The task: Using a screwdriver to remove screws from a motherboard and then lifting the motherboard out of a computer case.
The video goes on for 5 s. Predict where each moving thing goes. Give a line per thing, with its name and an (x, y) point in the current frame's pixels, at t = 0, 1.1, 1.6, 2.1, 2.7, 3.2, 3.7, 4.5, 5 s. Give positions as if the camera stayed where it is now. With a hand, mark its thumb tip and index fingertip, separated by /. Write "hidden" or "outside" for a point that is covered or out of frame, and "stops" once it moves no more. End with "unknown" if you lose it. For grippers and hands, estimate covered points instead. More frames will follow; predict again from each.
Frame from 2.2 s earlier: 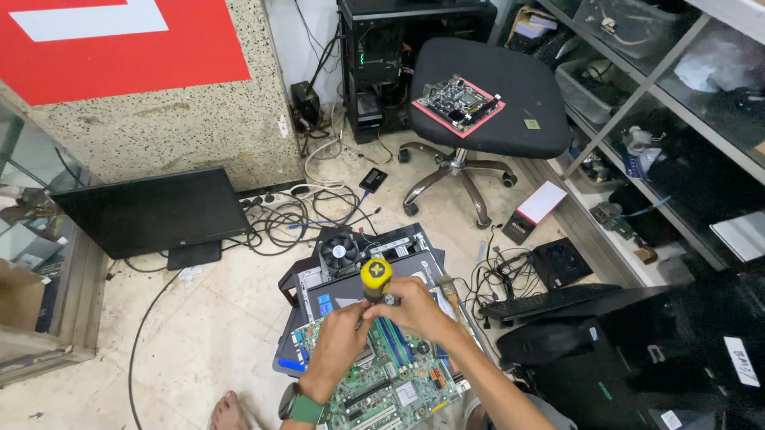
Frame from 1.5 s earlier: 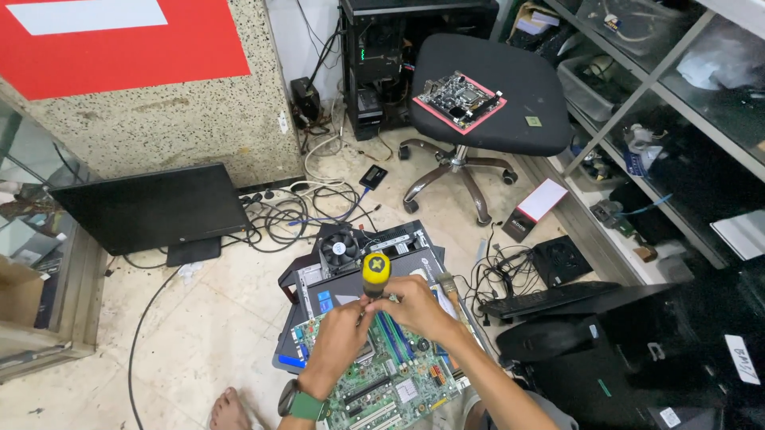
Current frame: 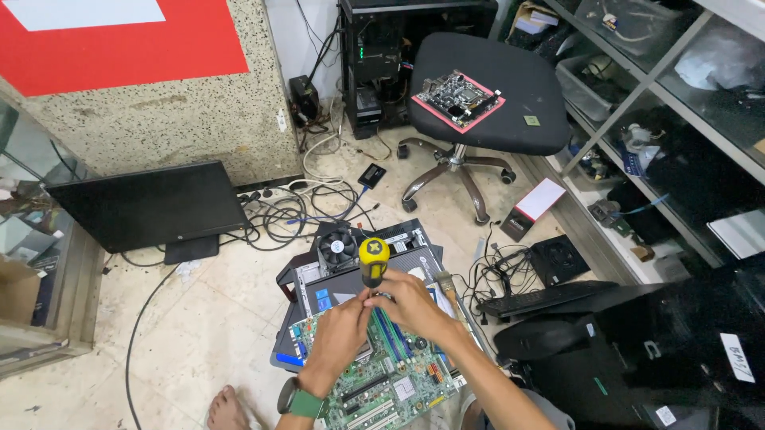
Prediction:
left hand: (372, 307)/(370, 318) (372, 310)/(376, 305) (376, 309)/(376, 301) (369, 305)/(371, 290) (374, 308)/(373, 305) (373, 307)/(371, 317) stops

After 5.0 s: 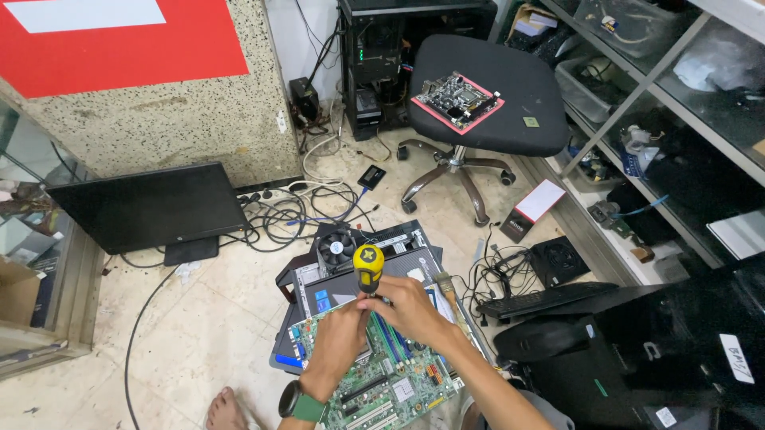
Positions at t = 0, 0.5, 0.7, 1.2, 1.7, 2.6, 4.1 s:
left hand: (369, 310)/(368, 317) (369, 309)/(367, 317) (370, 310)/(367, 318) (369, 310)/(367, 317) (371, 309)/(369, 311) (387, 317)/(376, 315) (370, 319)/(368, 310)
right hand: (360, 304)/(361, 300) (360, 304)/(361, 300) (360, 304)/(360, 299) (360, 304)/(361, 300) (365, 298)/(362, 296) (375, 284)/(370, 269) (428, 243)/(429, 241)

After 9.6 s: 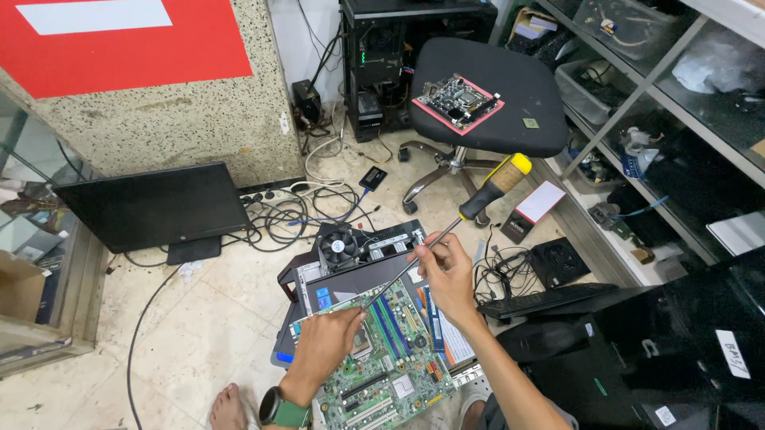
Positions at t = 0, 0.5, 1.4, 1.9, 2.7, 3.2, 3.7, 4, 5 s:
right hand: (420, 247)/(423, 247) (419, 247)/(422, 246) (408, 259)/(410, 258) (386, 281)/(378, 270) (374, 292)/(366, 290) (372, 293)/(367, 292) (370, 295)/(367, 295) (370, 295)/(366, 294) (361, 294)/(358, 290)

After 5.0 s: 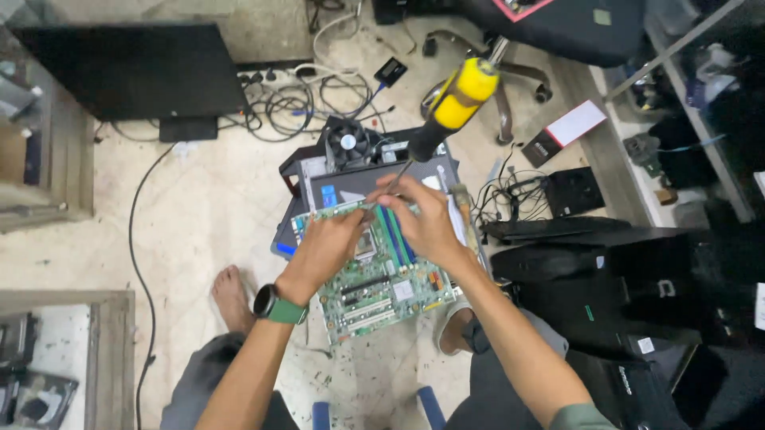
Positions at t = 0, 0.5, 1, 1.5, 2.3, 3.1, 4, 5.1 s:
left hand: (363, 225)/(364, 221) (349, 224)/(347, 223) (348, 223)/(337, 227) (348, 225)/(337, 231) (346, 210)/(346, 205) (346, 212)/(343, 205) (338, 215)/(342, 207) (359, 226)/(369, 217)
right hand: (376, 195)/(373, 191) (355, 208)/(349, 204) (348, 217)/(334, 196) (354, 218)/(340, 201) (342, 205)/(333, 200) (344, 199)/(339, 195) (334, 209)/(339, 202) (376, 197)/(373, 199)

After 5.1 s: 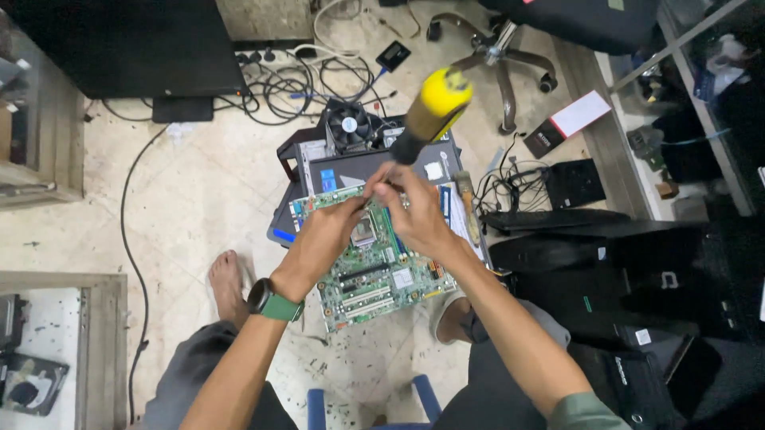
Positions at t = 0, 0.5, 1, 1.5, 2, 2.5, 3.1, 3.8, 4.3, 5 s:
left hand: (359, 213)/(370, 204) (402, 240)/(408, 233) (396, 240)/(401, 234) (408, 237)/(402, 247) (412, 239)/(415, 218) (405, 237)/(409, 223) (399, 239)/(410, 219) (410, 239)/(413, 234) (404, 235)/(407, 232) (400, 238)/(406, 224)
right hand: (378, 182)/(374, 185) (429, 202)/(422, 200) (427, 204)/(418, 201) (403, 224)/(396, 209) (405, 232)/(405, 221) (402, 235)/(399, 218) (404, 237)/(397, 221) (402, 228)/(400, 225) (407, 250)/(414, 238) (653, 383)/(654, 381)

